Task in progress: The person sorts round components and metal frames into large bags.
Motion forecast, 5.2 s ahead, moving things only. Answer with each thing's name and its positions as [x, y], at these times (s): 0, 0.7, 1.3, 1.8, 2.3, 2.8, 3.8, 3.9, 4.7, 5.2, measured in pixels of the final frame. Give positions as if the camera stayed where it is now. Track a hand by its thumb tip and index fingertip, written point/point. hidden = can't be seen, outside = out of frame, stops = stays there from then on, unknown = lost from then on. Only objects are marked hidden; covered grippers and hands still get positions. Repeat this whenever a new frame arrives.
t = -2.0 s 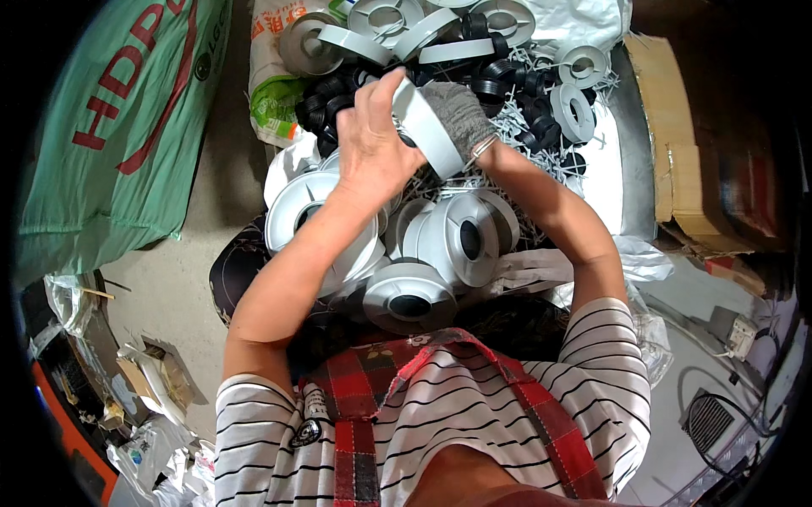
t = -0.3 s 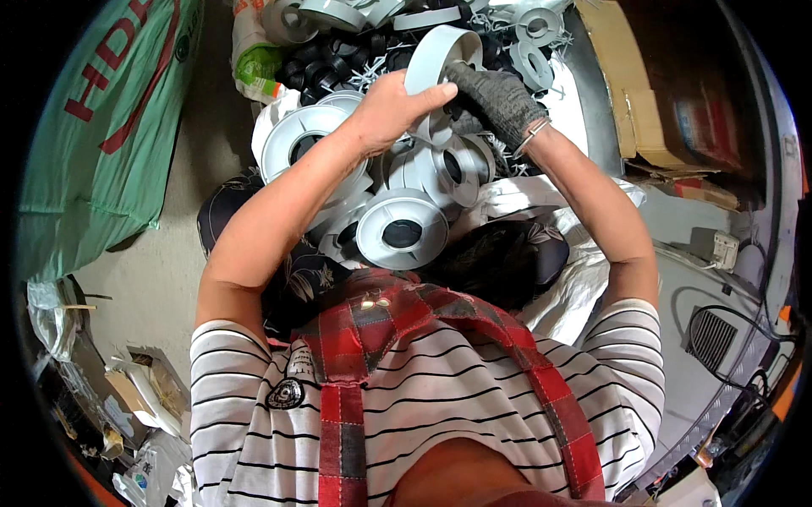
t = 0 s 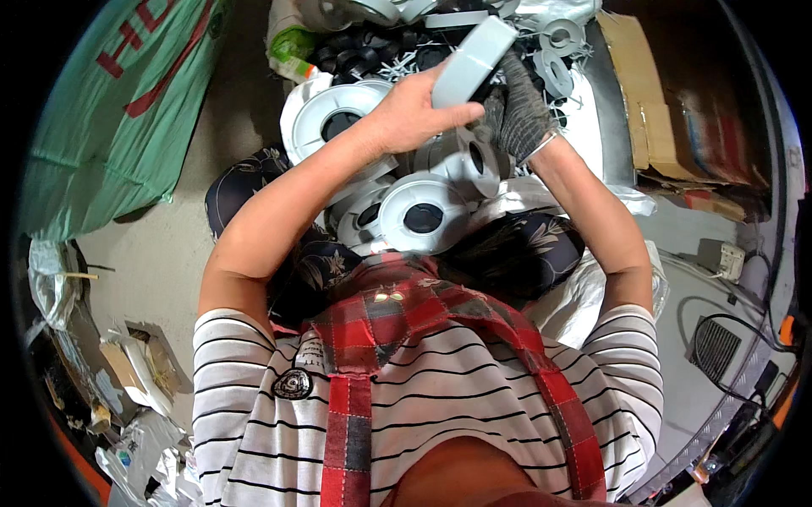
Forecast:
grey plastic ring with black cap: [473, 63] [313, 116] hidden hidden hidden hidden hidden hidden hidden hidden
tall stack of grey rings with black caps: [336, 124] [341, 141] [369, 96] [402, 124] [409, 134] [415, 180] hidden hidden hidden hidden
left hand: [483, 108]/[474, 86] [260, 100]/[286, 98] [309, 117]/[308, 126] [331, 89]/[338, 95] [349, 81]/[364, 96] [352, 91]/[368, 98] unknown
right hand: [476, 69]/[473, 51] [438, 182]/[450, 149] [401, 96]/[398, 93] [411, 170]/[416, 143] [436, 164]/[403, 161] [472, 198]/[449, 201] unknown

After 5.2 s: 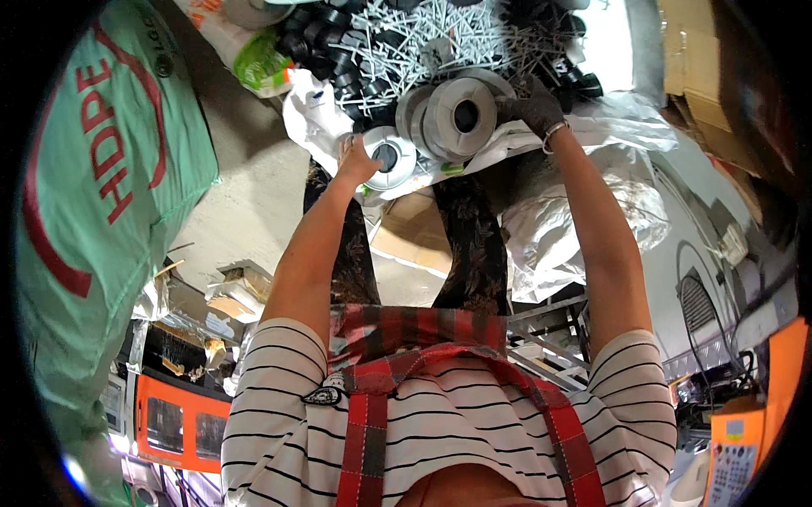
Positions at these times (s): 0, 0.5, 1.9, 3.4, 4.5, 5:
grey plastic ring: hidden hidden hidden hidden [456, 57] [452, 38]
left hand: [381, 160]/[358, 132] [392, 142]/[391, 121] unknown
right hand: [494, 102]/[521, 76] [478, 123]/[496, 95] unknown

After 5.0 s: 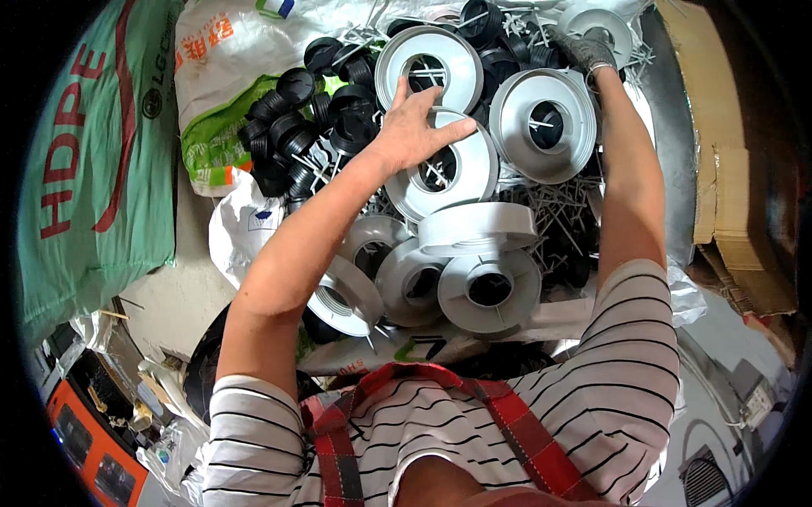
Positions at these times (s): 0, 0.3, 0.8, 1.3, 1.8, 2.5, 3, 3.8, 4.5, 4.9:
grey plastic ring: [429, 70] [419, 168] [334, 265] [258, 313] [208, 283] [257, 318] [231, 356] [206, 298] stops
grey plastic ring: hidden hidden [325, 304] [325, 304] [325, 304] [325, 304] [325, 304] [319, 233] [254, 224] [257, 319]
grey plastic ring: [441, 165] [427, 271] [411, 340] stops
black threaded cap: hidden hidden hidden hidden [428, 134] [307, 265] [297, 280] hidden hidden hidden
black threaded cap: hidden hidden hidden hidden hidden hidden hidden hidden [276, 207] [284, 328]
left hand: [475, 133]/[435, 98] [471, 241]/[432, 189] [377, 349]/[377, 297] [197, 405]/[213, 337] [196, 318]/[214, 279] [214, 313]/[261, 287] [235, 364]/[257, 310] [307, 311]/[295, 255] [196, 227]/[246, 202] [194, 315]/[256, 279]
right hand: [558, 33]/[592, 30] [537, 117]/[559, 92] [524, 257]/[544, 204] [284, 344]/[289, 277] [426, 166]/[430, 114] [325, 298]/[276, 215] [292, 313]/[307, 250] [393, 153]/[393, 123] [278, 250]/[266, 173] [328, 339]/[227, 302]

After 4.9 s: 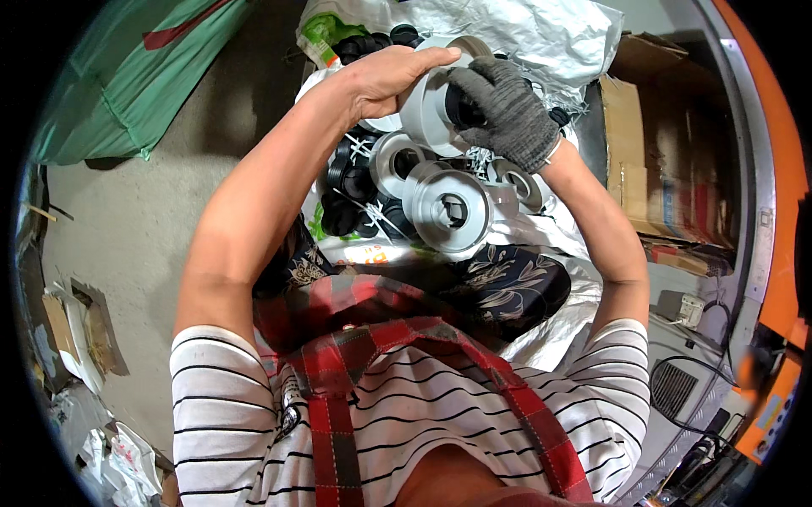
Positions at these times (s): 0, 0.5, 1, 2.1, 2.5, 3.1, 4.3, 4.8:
grey plastic ring: [441, 95] [422, 41] [389, 53] [389, 53] [389, 53] [389, 53] hidden hidden
grey plastic ring: [400, 162] [406, 161] [404, 118] [444, 98] [446, 101] [468, 63] [397, 27] [397, 27]
grey plastic ring: [450, 209] [450, 209] [450, 209] [450, 209] [450, 209] [450, 209] [396, 80] [451, 105]
black threaded cap: [464, 103] [421, 72] [390, 53] hidden hidden hidden hidden hidden
black threaded cap: hidden hidden hidden [471, 98] [469, 98] [484, 73] hidden hidden
black threaded cap: hidden hidden hidden hidden hidden hidden [451, 81] [476, 106]
left hand: [457, 55]/[463, 76] [451, 83]/[430, 23] [423, 119]/[394, 105] [458, 56]/[454, 78] [461, 60]/[454, 79] [494, 93]/[470, 77] [416, 62]/[409, 66] [464, 74]/[469, 88]
right hand: [464, 132]/[456, 69] [420, 143]/[419, 124] [426, 116]/[424, 75] [470, 112]/[480, 59] [463, 135]/[474, 69] [495, 82]/[468, 115] [458, 73]/[463, 72] [476, 139]/[480, 77]

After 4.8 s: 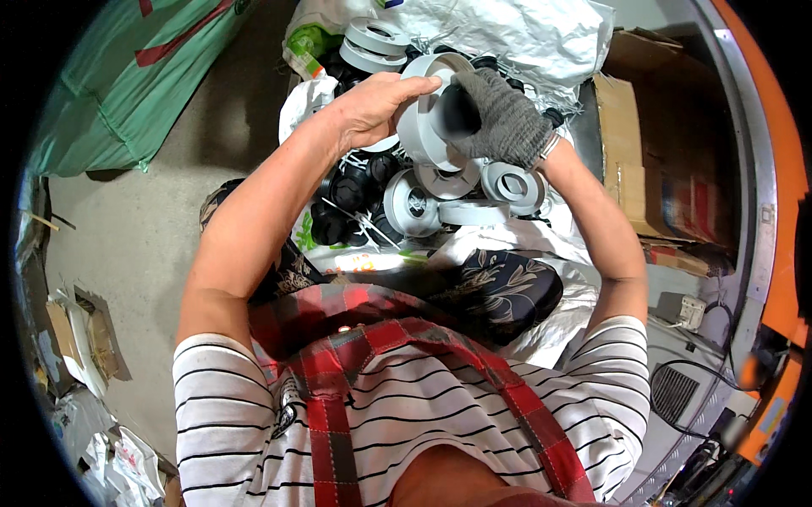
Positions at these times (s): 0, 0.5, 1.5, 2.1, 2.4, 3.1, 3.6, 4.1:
grey plastic ring: [431, 112] [435, 113] [431, 115] [450, 79] [363, 73] stops
grey plastic ring: [447, 175] [447, 175] [447, 175] [447, 175] [449, 169] [396, 82] [443, 112] [440, 97]
black threaded cap: [457, 112] [460, 115] [445, 126] [463, 91] [365, 75] stops
black threaded cap: hidden hidden hidden hidden [483, 86] [458, 80] [467, 109] [461, 108]
left hand: [439, 80]/[446, 93] [441, 82]/[455, 89] [448, 95]/[451, 98] [458, 111]/[443, 84] [420, 163]/[447, 108] [415, 70]/[398, 82] [445, 85]/[446, 100] [459, 86]/[467, 89]
right hand: [456, 146]/[459, 81] [464, 146]/[452, 81] [455, 140]/[449, 99] [450, 108]/[440, 110] [455, 161]/[464, 141] [463, 80]/[466, 72] [457, 139]/[468, 80] [466, 96]/[456, 101]

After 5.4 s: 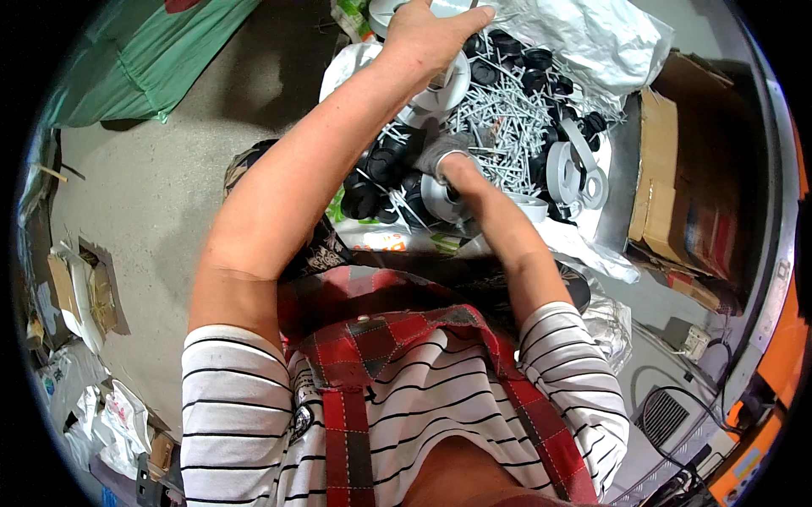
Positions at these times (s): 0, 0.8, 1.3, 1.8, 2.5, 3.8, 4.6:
grey plastic ring: [425, 13] [398, 23] hidden hidden hidden hidden hidden
grey plastic ring: hidden [486, 100] [427, 29] [390, 22] [390, 22] [390, 22] hidden
grey plastic ring: [444, 196] [444, 196] [424, 167] [465, 96] [439, 25] [549, 83] hidden
grey plastic ring: [504, 168] [504, 168] [504, 168] [504, 168] [504, 168] [504, 168] [481, 75]
black threaded cap: hidden [514, 106] hidden hidden [380, 17] hidden hidden
left hand: [486, 8]/[465, 12] [514, 69]/[515, 88] [502, 58]/outside [490, 64]/[481, 72] [472, 45]/[434, 35] [538, 104]/[522, 62] [502, 58]/[487, 52]
right hand: [409, 154]/[422, 129] [500, 128]/[514, 80] [430, 160]/[444, 133] [498, 96]/[499, 89] [453, 163]/[457, 150] [522, 109]/[515, 109] [448, 182]/[447, 176]

